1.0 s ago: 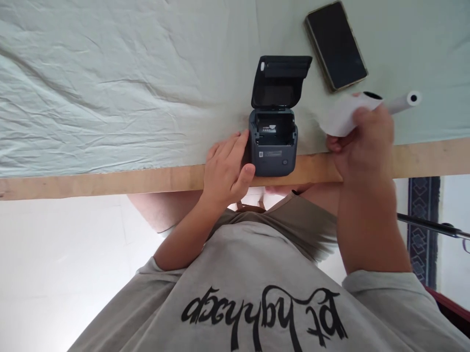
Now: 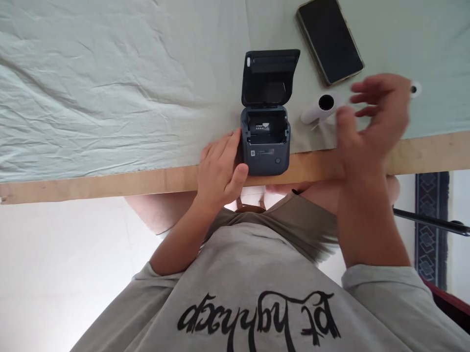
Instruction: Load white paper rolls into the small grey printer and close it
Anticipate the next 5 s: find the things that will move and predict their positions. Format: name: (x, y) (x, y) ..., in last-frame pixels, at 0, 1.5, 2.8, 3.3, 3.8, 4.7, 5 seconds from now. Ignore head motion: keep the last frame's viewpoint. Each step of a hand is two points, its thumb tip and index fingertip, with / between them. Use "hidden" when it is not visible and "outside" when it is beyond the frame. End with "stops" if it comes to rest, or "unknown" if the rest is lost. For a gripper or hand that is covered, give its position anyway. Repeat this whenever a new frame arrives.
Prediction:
white paper roll with narrow core: (413, 91) hidden (266, 129) (267, 138) (267, 138) hidden hidden
left hand: (247, 167)/(246, 130) (249, 164)/(245, 131) (258, 160)/(243, 131) (262, 155)/(243, 130) (263, 159)/(244, 131) (260, 163)/(256, 133) (260, 161)/(256, 135)

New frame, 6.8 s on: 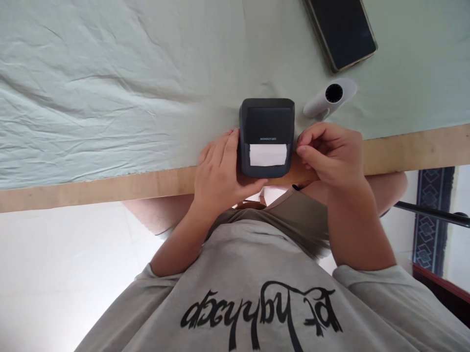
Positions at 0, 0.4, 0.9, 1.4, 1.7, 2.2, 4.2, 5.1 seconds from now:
left hand: (263, 177)/(241, 131) (271, 181)/(237, 127) (271, 177)/(239, 126) (272, 175)/(242, 127) (270, 176)/(244, 127) (268, 170)/(238, 125) (245, 166)/(239, 128) (246, 164)/(240, 127)
right hand: (291, 147)/(300, 151) (289, 136)/(300, 140) (291, 136)/(283, 116) (292, 139)/(280, 116) (293, 141)/(278, 120) (287, 139)/(294, 106) unknown

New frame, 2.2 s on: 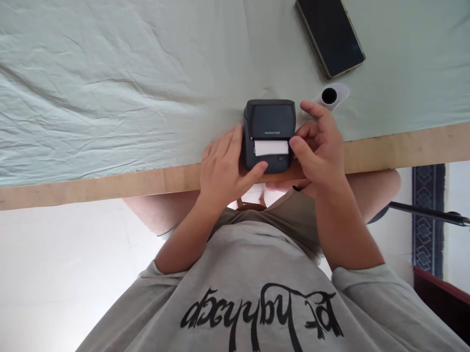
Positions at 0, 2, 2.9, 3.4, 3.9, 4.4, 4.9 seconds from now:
white paper roll with wide black core: (325, 100) (325, 100) (324, 101) (329, 104) (316, 106) (309, 113) (308, 114)
left hand: (270, 166)/(241, 125) (250, 159)/(243, 127) (251, 157)/(244, 127) (252, 157)/(242, 127) (261, 158)/(242, 127) stops

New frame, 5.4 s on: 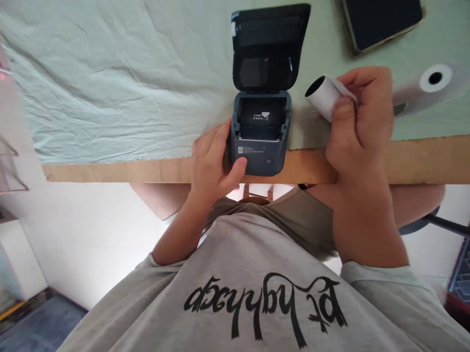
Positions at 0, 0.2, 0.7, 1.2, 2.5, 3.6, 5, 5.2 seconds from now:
white paper roll with wide black core: (330, 99) (334, 96) (327, 99) (326, 98) (319, 103) (318, 118) (318, 109) (320, 109)
right hand: (340, 102)/(329, 93) (348, 95)/(331, 89) (337, 99)/(328, 89) (339, 92)/(330, 87) (327, 107)/(319, 88) (315, 134)/(314, 121) (316, 121)/(317, 107) (317, 121)/(318, 108)

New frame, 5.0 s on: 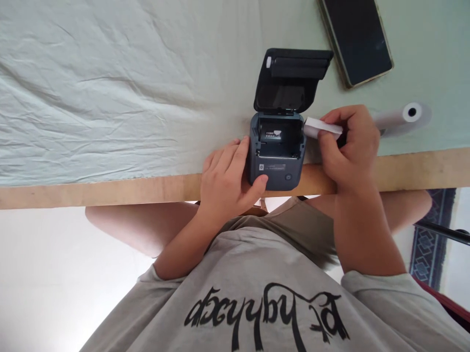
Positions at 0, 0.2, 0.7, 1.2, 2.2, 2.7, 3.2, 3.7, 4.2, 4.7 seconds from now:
white paper roll with wide black core: (322, 129) (323, 129) (321, 137) (327, 129) (281, 136) (278, 147) stops
left hand: (267, 176)/(249, 139) (267, 176)/(250, 139) (266, 176)/(251, 139) (267, 176)/(251, 139) (273, 157)/(260, 116) (274, 153)/(260, 115) (275, 163)/(257, 111) (273, 158)/(261, 114) (268, 147)/(260, 115) (267, 147)/(260, 123)
right hand: (322, 139)/(323, 128) (323, 139)/(324, 129) (316, 153)/(321, 140) (325, 130)/(335, 127) (283, 139)/(289, 140) (286, 170)/(282, 164) (335, 130)/(344, 65) (291, 147)/(300, 107) (283, 150)/(279, 123) (289, 148)/(282, 121)

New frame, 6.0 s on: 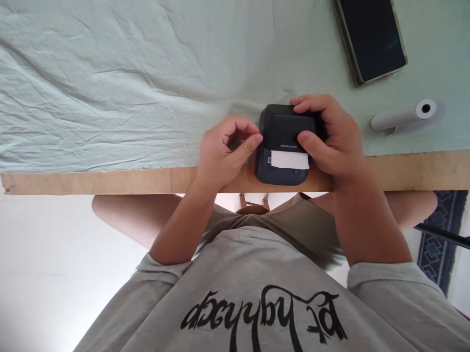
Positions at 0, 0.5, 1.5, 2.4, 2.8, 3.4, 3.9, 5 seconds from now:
white paper roll with wide black core: (287, 139) (287, 139) (287, 139) (287, 139) (287, 135) (378, 99) (365, 135) (343, 117)
left hand: (269, 132)/(256, 140) (284, 191)/(264, 133) (281, 187)/(260, 131) (275, 173)/(258, 131) (275, 175)/(259, 131) (255, 176)/(260, 131) (259, 173)/(262, 132) (261, 168)/(260, 134)
right hand: (297, 139)/(290, 114) (299, 138)/(291, 115) (306, 139)/(301, 94) (318, 103)/(325, 93) (291, 131)/(288, 125) (363, 121)/(357, 90) (333, 134)/(353, 148) (373, 123)/(426, 91)

